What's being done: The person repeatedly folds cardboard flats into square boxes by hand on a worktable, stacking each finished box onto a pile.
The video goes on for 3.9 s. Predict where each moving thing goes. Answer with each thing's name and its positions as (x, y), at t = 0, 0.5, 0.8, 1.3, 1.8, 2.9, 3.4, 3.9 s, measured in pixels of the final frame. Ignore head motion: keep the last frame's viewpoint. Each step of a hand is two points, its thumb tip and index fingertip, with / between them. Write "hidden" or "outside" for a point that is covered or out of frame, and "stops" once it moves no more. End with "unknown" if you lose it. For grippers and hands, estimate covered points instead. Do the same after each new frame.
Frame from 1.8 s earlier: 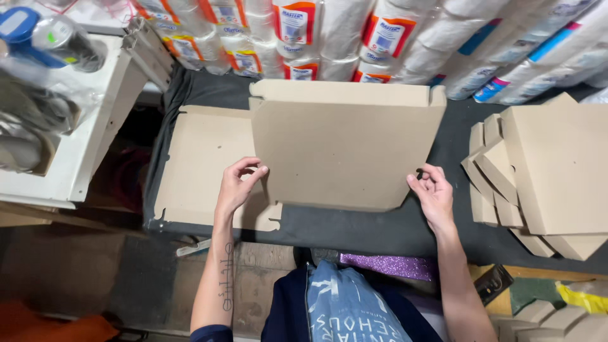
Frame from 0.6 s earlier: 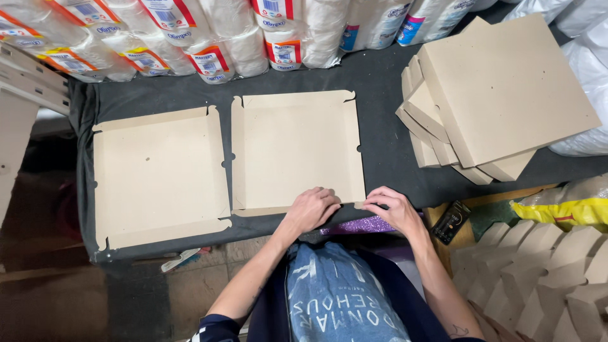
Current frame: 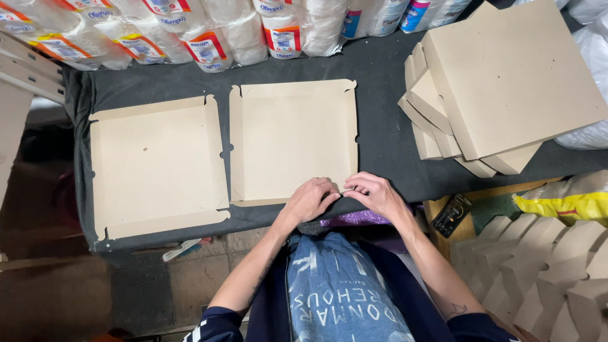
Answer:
brown cardboard box flat: (294, 143) (297, 133) (300, 133) (305, 130) (306, 125) (303, 127) (307, 135) (310, 132)
left hand: (340, 196)/(334, 198) (265, 211)/(266, 208) (298, 219)/(305, 217) (315, 208)/(309, 205) (321, 195)/(321, 195) (269, 184)/(271, 184) (318, 223)/(326, 200) (313, 200)/(314, 201)
right hand: (347, 193)/(346, 187) (368, 171)/(360, 166) (327, 201)/(324, 186) (333, 214)/(336, 214) (322, 209)/(326, 207) (348, 198)/(345, 192) (325, 219)/(328, 199) (323, 216)/(330, 214)

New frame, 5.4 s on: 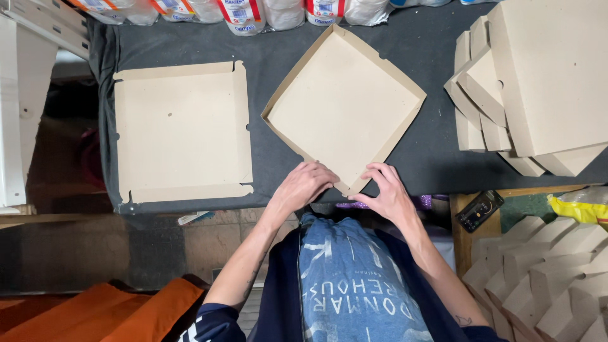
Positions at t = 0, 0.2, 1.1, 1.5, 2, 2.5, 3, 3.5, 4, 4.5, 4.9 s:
brown cardboard box flat: (343, 107) (343, 107) (344, 104) (367, 138) (349, 125) (559, 107) (590, 60) (570, 68) stops
left hand: (331, 188)/(334, 183) (339, 185)/(336, 182) (345, 190)/(342, 184) (361, 215)/(364, 214) (247, 150)/(269, 123) (426, 91)/(426, 72) (521, 60)/(498, 54) (397, 163)/(394, 159) (268, 214)/(254, 201) (242, 219)/(222, 202) (236, 205)/(219, 201)
right hand: (353, 198)/(363, 179) (352, 197)/(360, 190) (363, 186)/(368, 175) (434, 151)/(430, 146) (450, 155)/(449, 131) outside outside outside (267, 165)/(264, 142) (233, 146)/(248, 133) (227, 144)/(235, 136)

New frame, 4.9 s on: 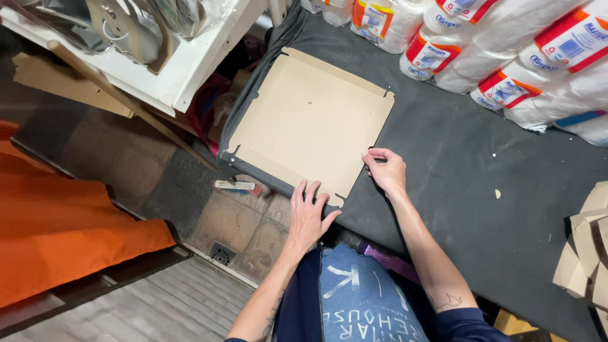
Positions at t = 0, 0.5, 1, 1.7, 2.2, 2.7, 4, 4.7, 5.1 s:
brown cardboard box flat: (310, 123) (310, 123) (311, 122) (372, 185) (466, 174) (444, 191) (448, 184) (452, 178) (453, 178)
left hand: (341, 212)/(327, 200) (346, 206)/(330, 194) (338, 193)/(333, 195) (311, 165)/(303, 153) (406, 173)/(404, 161) (398, 181)/(412, 181) (495, 269)/(487, 267) (437, 273)/(461, 265) (446, 253)/(444, 250)
right hand: (364, 157)/(370, 153) (371, 154)/(370, 148) (369, 160)/(372, 156) (440, 224)/(451, 199) (557, 249)/(570, 245) (501, 272)/(505, 256) (509, 277)/(513, 272) (452, 270)/(462, 254) (454, 275)/(460, 278)

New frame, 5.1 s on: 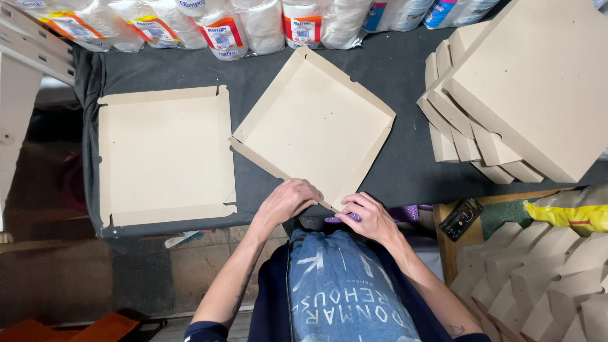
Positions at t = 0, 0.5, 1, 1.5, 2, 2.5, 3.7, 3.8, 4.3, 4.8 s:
brown cardboard box flat: (313, 127) (314, 127) (310, 126) (312, 125) (319, 131) (324, 130) (324, 129) (323, 125) (326, 121) (328, 121)
left hand: (319, 202)/(319, 200) (324, 197)/(319, 201) (321, 197)/(319, 197) (296, 195)/(292, 184) (320, 219)/(329, 203) (320, 201)/(318, 199) (293, 194)/(293, 182) (277, 190)/(283, 181) (322, 210)/(326, 199) (320, 193)/(316, 192)
right hand: (338, 215)/(344, 214) (343, 216)/(345, 214) (333, 209)/(336, 210) (345, 204)/(348, 203) (329, 212)/(326, 192) (337, 216)/(338, 213) (357, 203)/(357, 199) (370, 190)/(368, 187) (323, 214)/(329, 198) (326, 204)/(336, 205)

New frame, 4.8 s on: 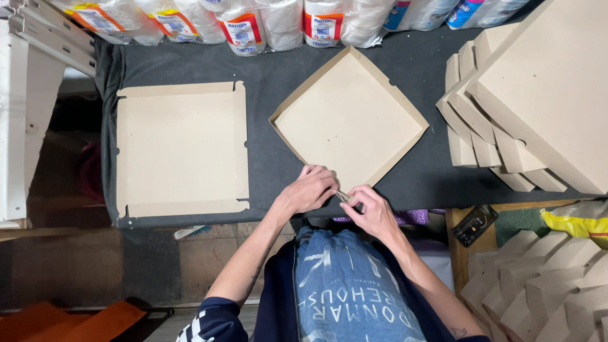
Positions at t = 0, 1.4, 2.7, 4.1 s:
brown cardboard box flat: (349, 121) (370, 139) (594, 89) (594, 89)
brown cardboard box flat: (181, 149) (181, 149) (181, 149) (171, 161)
left hand: (338, 193)/(333, 192) (273, 146)/(270, 126) (473, 30)/(468, 36) (120, 156)/(104, 157)
right hand: (343, 205)/(353, 206) (457, 199)/(481, 175) outside (226, 158)/(233, 155)

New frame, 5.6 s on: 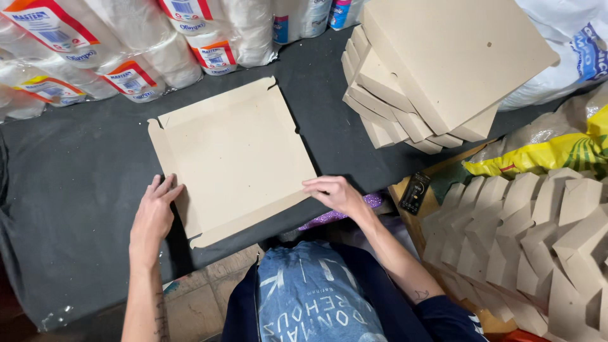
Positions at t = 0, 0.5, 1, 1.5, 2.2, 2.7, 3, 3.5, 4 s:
left hand: (169, 198)/(184, 186) (295, 213)/(291, 211) (291, 202)/(287, 206) (285, 213)/(281, 208) (276, 237)/(280, 228) (277, 215)/(278, 215) (281, 208)/(276, 213) (274, 212)/(275, 215) (269, 217)/(265, 212)
right hand: (311, 192)/(305, 191) (309, 207)/(308, 207) (300, 203)/(298, 199) (298, 201)/(298, 198) (278, 230)/(277, 221) (297, 226)/(299, 223) (293, 222)/(295, 220) (289, 222)/(292, 219) (286, 221)/(286, 212)

